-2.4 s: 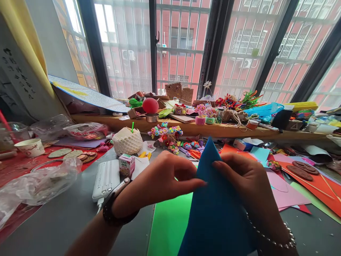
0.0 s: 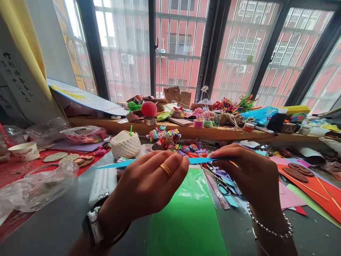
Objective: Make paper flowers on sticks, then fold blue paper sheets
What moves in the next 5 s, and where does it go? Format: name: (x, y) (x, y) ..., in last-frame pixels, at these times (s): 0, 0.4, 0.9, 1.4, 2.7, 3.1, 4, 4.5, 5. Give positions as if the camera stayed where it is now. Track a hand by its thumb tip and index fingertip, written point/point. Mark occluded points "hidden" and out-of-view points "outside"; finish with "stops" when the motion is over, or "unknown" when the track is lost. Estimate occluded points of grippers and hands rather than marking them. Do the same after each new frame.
blue paper sheet: (186, 161) (188, 162) (187, 162) (193, 161) (194, 162) (193, 160) (193, 161) (192, 158) (188, 154)
left hand: (184, 167)/(189, 164) (180, 170)/(187, 168) (179, 172)/(184, 170) (188, 163)/(190, 159) (189, 164)/(190, 162) (189, 165)/(190, 162) (189, 164)/(189, 163) (187, 162)/(188, 159) (181, 155)/(183, 154)
right hand: (214, 163)/(213, 158) (212, 162)/(212, 159) (214, 161)/(212, 159) (205, 162)/(203, 159) (215, 163)/(213, 160) (218, 160)/(216, 157) (228, 156)/(222, 154) unknown

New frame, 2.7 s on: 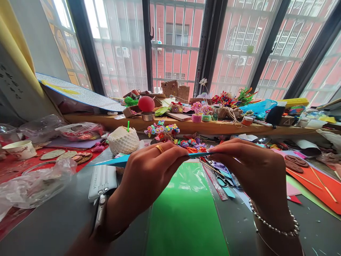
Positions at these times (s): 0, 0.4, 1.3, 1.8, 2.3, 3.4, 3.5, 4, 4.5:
blue paper sheet: (191, 156) (190, 154) (190, 155) (189, 152) (185, 149) (189, 158) (189, 159) (190, 161) (181, 159)
left hand: (186, 158)/(187, 156) (186, 159)/(187, 156) (186, 159)/(186, 157) (184, 157)/(185, 154) (178, 150)/(180, 148) (187, 158)/(190, 158) (188, 158)/(191, 159) (188, 159)/(191, 159) (181, 150)/(184, 150)
right hand: (212, 156)/(211, 153) (215, 153)/(213, 150) (226, 149)/(220, 147) unknown

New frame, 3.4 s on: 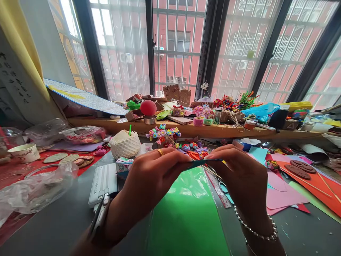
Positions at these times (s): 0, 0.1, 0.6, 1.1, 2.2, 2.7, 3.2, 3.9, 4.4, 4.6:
blue paper sheet: (191, 164) (191, 165) (192, 168) (183, 165) (195, 160) (194, 161) (193, 162) (189, 177) (178, 208) (178, 209)
left hand: (189, 165)/(192, 164) (190, 165)/(193, 165) (191, 166)/(193, 166) (183, 156)/(186, 156) (177, 151)/(177, 151) (177, 153)/(178, 153) (178, 152)/(179, 153) (181, 153)/(177, 156) (178, 172)/(173, 173) (178, 174)/(171, 174)
right hand: (208, 160)/(208, 161) (209, 161)/(209, 161) (213, 161)/(216, 162) (231, 143)/(233, 146) (222, 147)/(223, 142) (223, 147)/(223, 141) (223, 145)/(223, 141) (207, 132)/(204, 133) (178, 175)/(175, 168) (173, 180)/(170, 172)

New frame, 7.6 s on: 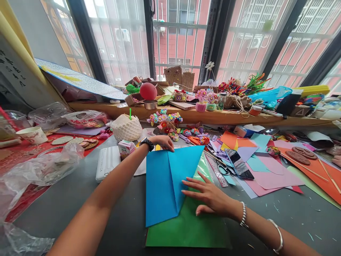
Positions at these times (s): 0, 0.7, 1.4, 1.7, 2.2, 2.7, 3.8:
blue paper sheet: (168, 181) (162, 174) (167, 173) (167, 174) (167, 174) (166, 174) (167, 177)
small pink patterned ruler: (216, 170) (216, 170) (216, 170) (216, 170) (216, 170) (216, 170) (209, 161)
right hand: (196, 216)/(182, 193) (183, 210)/(170, 191) (175, 232)/(166, 197) (168, 239)/(163, 202) (167, 250)/(158, 205) (171, 208)/(166, 184) (211, 163)/(210, 162)

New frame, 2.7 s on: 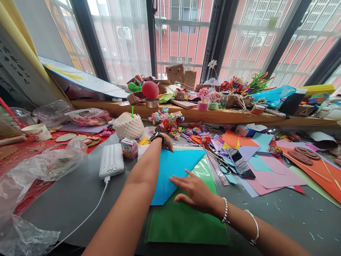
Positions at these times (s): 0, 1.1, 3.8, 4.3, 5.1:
small pink patterned ruler: (217, 169) (210, 159) (195, 168) (187, 172) (192, 186)
right hand: (173, 204)/(168, 182) (212, 162)/(211, 161) (192, 171)/(187, 173) (184, 180)/(181, 181) (192, 197)/(187, 199)

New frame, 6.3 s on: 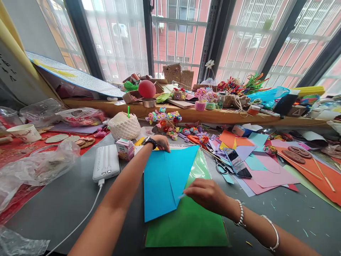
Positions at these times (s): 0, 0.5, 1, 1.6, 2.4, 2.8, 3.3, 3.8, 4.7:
blue paper sheet: (165, 179) (176, 191) (177, 193) (178, 193) (177, 192) (177, 192) (176, 199) stops
small pink patterned ruler: (188, 192) (189, 178) (197, 170) (197, 169) (195, 165) (193, 161) (194, 166) (194, 165) (192, 158)
left hand: (172, 154)/(169, 150) (171, 160)/(165, 161) (172, 163)/(164, 164) (172, 163)/(166, 164) (172, 164)/(164, 164) (172, 164)/(164, 164) (170, 166)/(163, 166) stops
right hand: (189, 195)/(185, 195) (179, 160)/(180, 160) (189, 155)/(188, 155) (192, 153)/(192, 154) (192, 151)/(191, 151) (191, 146)/(190, 146) (191, 151)/(190, 152) (191, 151)/(190, 152) (189, 146)/(190, 146)

